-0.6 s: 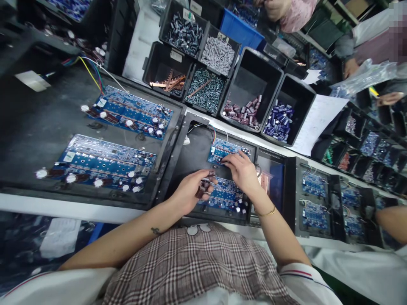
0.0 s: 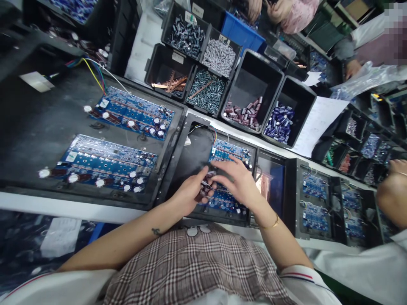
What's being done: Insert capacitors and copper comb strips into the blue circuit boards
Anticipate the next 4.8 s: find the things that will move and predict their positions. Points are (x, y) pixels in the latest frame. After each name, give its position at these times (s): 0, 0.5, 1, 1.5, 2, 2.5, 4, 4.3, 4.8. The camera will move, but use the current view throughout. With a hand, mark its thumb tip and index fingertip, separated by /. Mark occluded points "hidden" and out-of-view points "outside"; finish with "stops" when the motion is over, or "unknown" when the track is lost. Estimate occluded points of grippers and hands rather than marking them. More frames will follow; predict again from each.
handful of brown capacitors: (207, 186) (205, 187) (206, 213) (193, 253) (186, 244) (206, 246) (210, 218) (171, 165) (171, 160)
left hand: (210, 167)/(212, 180) (213, 175)/(217, 176) (214, 195)/(216, 207) (205, 237)/(210, 234) (198, 225)/(200, 231) (211, 225)/(217, 233) (220, 222)/(222, 217) (200, 179)/(201, 164) (188, 174)/(192, 164)
right hand: (218, 171)/(212, 163) (216, 161)/(209, 159) (218, 197)/(213, 190) (208, 208)/(201, 207) (202, 216)/(197, 210) (219, 212)/(215, 208) (231, 211)/(226, 207) (230, 211)/(226, 206) (236, 214)/(232, 203)

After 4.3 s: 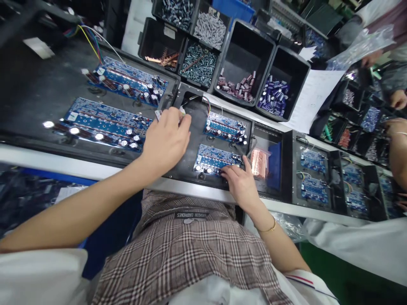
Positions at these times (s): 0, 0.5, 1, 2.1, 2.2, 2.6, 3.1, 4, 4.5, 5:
black tray with two blue circuit boards: (205, 137) (205, 137) (232, 157) (92, 89) stops
black tray with two blue circuit boards: (312, 175) (312, 175) (312, 175) (314, 175) (312, 176) (272, 162) (205, 145) stops
black tray with two blue circuit boards: (89, 100) (89, 100) (74, 106) outside outside hidden hidden hidden hidden hidden
handful of brown capacitors: hidden hidden hidden hidden hidden hidden (239, 86) (244, 61) (245, 69) (260, 54)
left hand: (191, 134)/(192, 122) (180, 133)/(185, 128) (186, 133)/(192, 130) unknown
right hand: (224, 174)/(221, 171) (229, 175)/(225, 166) (268, 165)/(271, 153) (271, 164)/(294, 157) (279, 171)/(301, 169) (237, 170)/(239, 156) (247, 99)/(242, 94) (231, 132)/(227, 132) (228, 131)/(228, 133) (227, 130)/(231, 135)

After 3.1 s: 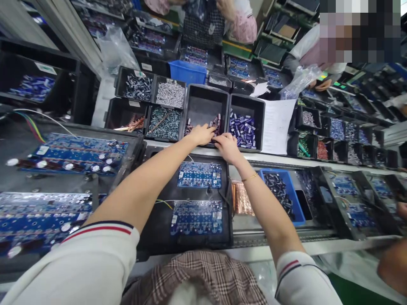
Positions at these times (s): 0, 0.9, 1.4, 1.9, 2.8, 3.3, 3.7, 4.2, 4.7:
handful of brown capacitors: (209, 130) (205, 113) (206, 122) (214, 111) (168, 233) (167, 229) stops
left hand: (214, 133)/(215, 129) (198, 102)/(205, 102) (202, 115)/(207, 112) (209, 97)/(221, 103) (182, 209)/(185, 215) (177, 208)/(182, 211) (177, 208)/(180, 211) (178, 208)/(180, 210) (178, 206)/(187, 205)
right hand: (217, 142)/(212, 138) (206, 182)/(204, 181) (204, 180)/(206, 180) (202, 180)/(208, 181) (202, 182)/(209, 182) (198, 186)/(203, 185) (201, 186)/(205, 183) (204, 187)/(205, 182) (194, 187)/(190, 185)

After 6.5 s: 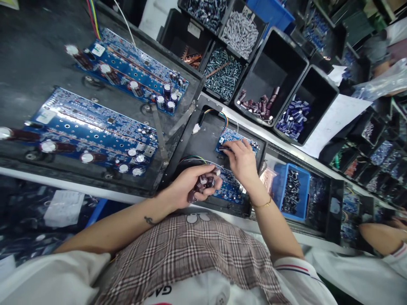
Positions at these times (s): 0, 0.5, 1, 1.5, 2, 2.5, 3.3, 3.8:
handful of brown capacitors: (203, 184) (200, 183) (202, 182) (207, 234) (204, 235) (205, 233) (197, 232) (193, 236)
left hand: (216, 167)/(216, 179) (216, 168)/(220, 169) (216, 163)/(218, 173) (223, 221)/(230, 221) (224, 217)/(219, 224) (220, 208)/(221, 223) (209, 210)/(218, 214) (208, 205)/(211, 226)
right hand: (227, 150)/(222, 145) (225, 149)/(221, 145) (225, 163)/(219, 151) (236, 203)/(229, 197) (236, 205)/(228, 196) (235, 208)/(226, 197) (223, 199)/(219, 194) (222, 200)/(219, 194)

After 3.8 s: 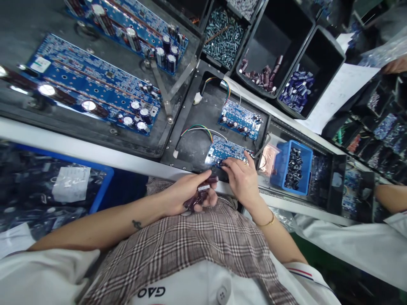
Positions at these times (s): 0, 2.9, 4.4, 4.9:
black tray with two blue circuit boards: (217, 131) (224, 120) (218, 125) (218, 125)
handful of blue capacitors: hidden (294, 91) (246, 147) (246, 149)
left hand: (212, 170)/(216, 188) (300, 102)/(297, 95) (255, 135)/(256, 137) (255, 135)/(257, 140)
right hand: (225, 167)/(222, 163) (236, 155)/(229, 154) (256, 125)/(254, 124) (263, 135)/(257, 131)

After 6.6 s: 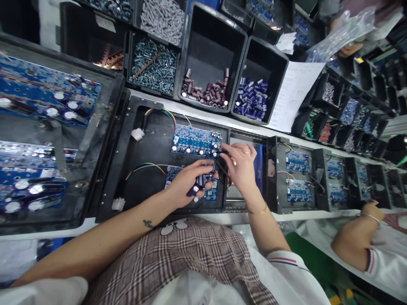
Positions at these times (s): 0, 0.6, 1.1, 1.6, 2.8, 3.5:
handful of blue capacitors: (201, 182) (195, 196) (183, 198) (183, 202) (196, 233) (193, 237)
left hand: (213, 168)/(216, 164) (206, 182)/(210, 179) (195, 184)/(202, 178) (196, 185)/(196, 187) (205, 211)/(210, 225) (209, 223)/(209, 223)
right hand: (223, 156)/(219, 148) (224, 156)/(223, 154) (223, 156)/(223, 157) (220, 156)/(221, 158) (212, 214)/(206, 205) (216, 204)/(211, 195)

